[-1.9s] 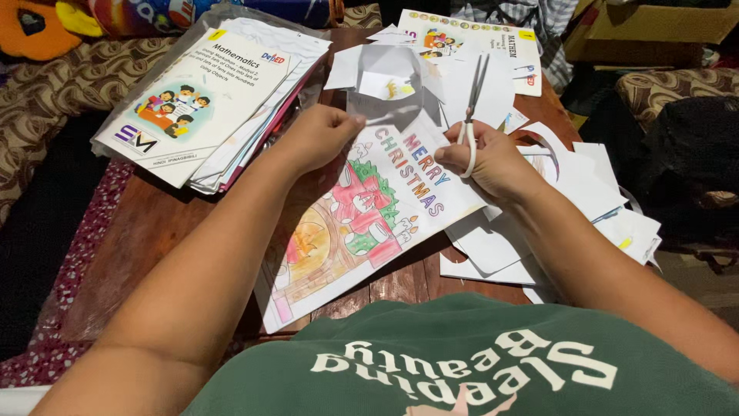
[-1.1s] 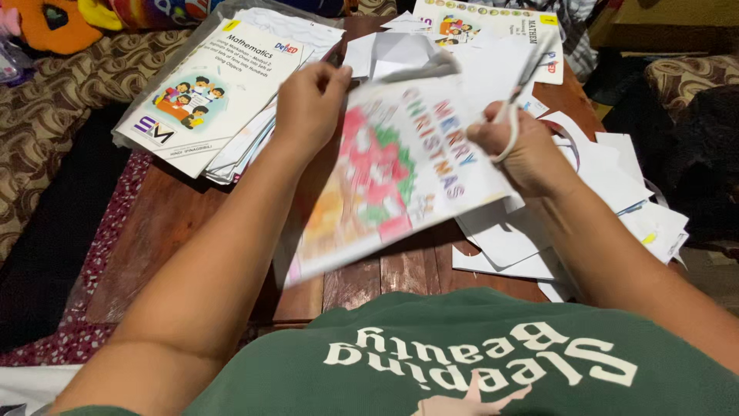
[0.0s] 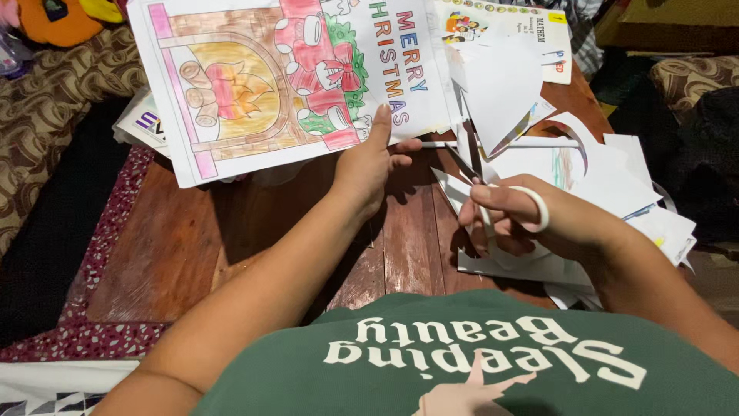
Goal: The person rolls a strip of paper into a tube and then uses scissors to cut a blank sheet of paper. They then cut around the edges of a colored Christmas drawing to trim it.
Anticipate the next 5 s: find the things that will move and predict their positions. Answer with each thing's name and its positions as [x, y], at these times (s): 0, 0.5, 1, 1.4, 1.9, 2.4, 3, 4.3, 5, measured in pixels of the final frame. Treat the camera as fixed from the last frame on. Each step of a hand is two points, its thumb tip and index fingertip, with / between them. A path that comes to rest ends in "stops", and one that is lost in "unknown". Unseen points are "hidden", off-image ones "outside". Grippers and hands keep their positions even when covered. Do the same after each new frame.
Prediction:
colored Merry Christmas drawing: [294, 79] [314, 79] [320, 80] [319, 79] [321, 78] [321, 80] [323, 79] [323, 84] [341, 85]
white-handled scissors: [479, 179] [479, 162] [478, 162] [479, 163] [480, 163] [478, 165] [478, 164] [479, 159] [485, 157]
left hand: [385, 109]/[403, 117] [405, 118]/[425, 129] [408, 121]/[427, 133] [407, 122]/[426, 134] [409, 121]/[426, 134] [408, 124]/[427, 134] [410, 124]/[428, 138] [410, 127]/[430, 141] [419, 135]/[440, 150]
right hand: [476, 186]/[468, 221] [466, 166]/[457, 197] [465, 165]/[455, 197] [467, 167]/[456, 200] [466, 168]/[457, 202] [466, 168]/[456, 205] [467, 165]/[456, 204] [463, 166]/[462, 195] [471, 163]/[467, 195]

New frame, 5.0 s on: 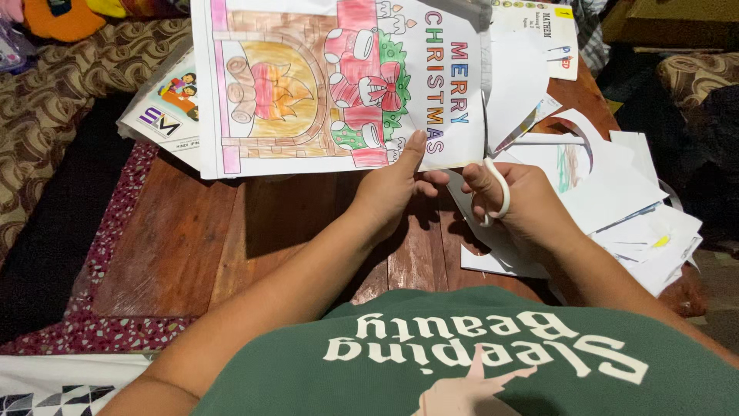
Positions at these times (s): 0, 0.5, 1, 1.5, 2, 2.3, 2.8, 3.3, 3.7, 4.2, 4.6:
colored Merry Christmas drawing: [341, 83] [355, 89] [364, 94] [373, 95] [383, 97] [386, 97] [393, 104] [390, 105] [382, 96] [388, 85] [394, 67]
white-handled scissors: [486, 156] [495, 144] [501, 138] [511, 133] [519, 121] [524, 120] [535, 115] [537, 111] [550, 116] [578, 86] [564, 103]
thin white paper strip: hidden hidden hidden hidden hidden hidden hidden hidden [527, 116] [507, 190] [509, 199]
left hand: [420, 134]/[442, 148] [426, 140]/[445, 157] [432, 148]/[450, 168] [435, 155]/[453, 173] [438, 161]/[454, 182] [439, 164]/[454, 189] [443, 174]/[458, 200] [443, 175]/[458, 202] [431, 166]/[444, 187] [398, 159]/[403, 173] [364, 131]/[380, 145]
right hand: [472, 162]/[468, 194] [487, 145]/[468, 184] [492, 137]/[475, 174] [501, 131]/[477, 156] [512, 123]/[486, 146] [514, 123]/[490, 145] [527, 111]/[492, 137] [526, 107]/[493, 131] [539, 115]/[520, 150] [524, 109]/[530, 111] [509, 126]/[520, 125]

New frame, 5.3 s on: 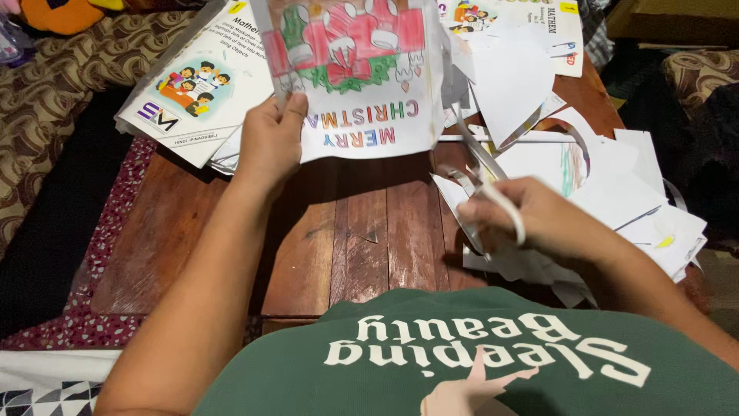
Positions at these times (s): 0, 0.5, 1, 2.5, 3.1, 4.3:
colored Merry Christmas drawing: [346, 40] [367, 40] [366, 39] [382, 51] [389, 58] [397, 67]
white-handled scissors: [485, 179] [470, 166] [472, 161] [474, 157] [479, 151] [483, 142]
left hand: [304, 94]/[318, 110] [317, 92]/[328, 116] [317, 92]/[334, 108] [331, 108]/[348, 120] [339, 113]/[354, 128] [346, 127]/[361, 140]
right hand: [467, 204]/[469, 222] [447, 170]/[453, 207] [458, 156]/[452, 204] [457, 160]/[456, 196] [462, 154]/[459, 189] [473, 140]/[462, 181]

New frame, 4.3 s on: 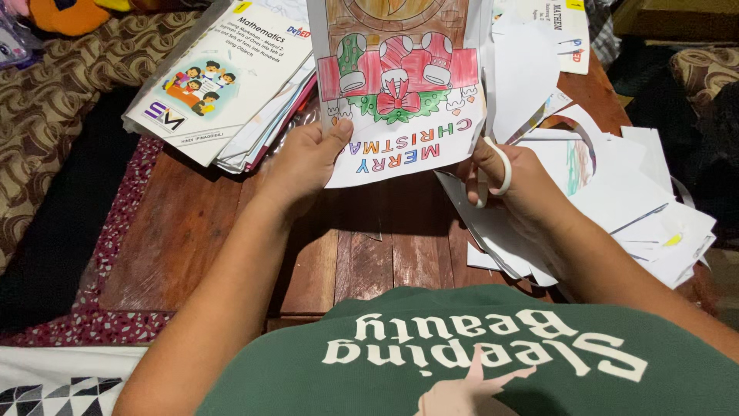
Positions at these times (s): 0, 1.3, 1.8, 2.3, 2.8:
colored Merry Christmas drawing: [397, 64] [403, 95] [400, 116] [396, 121] [403, 129]
white-handled scissors: [485, 139] [494, 147] [490, 158] [482, 144] [486, 138]
left hand: [347, 125]/[362, 138] [358, 126]/[362, 129] [355, 109]/[364, 116] [354, 111]/[363, 123] [363, 120]/[374, 129]
right hand: [475, 136]/[464, 178] [474, 153]/[461, 166] [463, 167]/[454, 176] [465, 151]/[463, 180] [470, 140]/[469, 178]

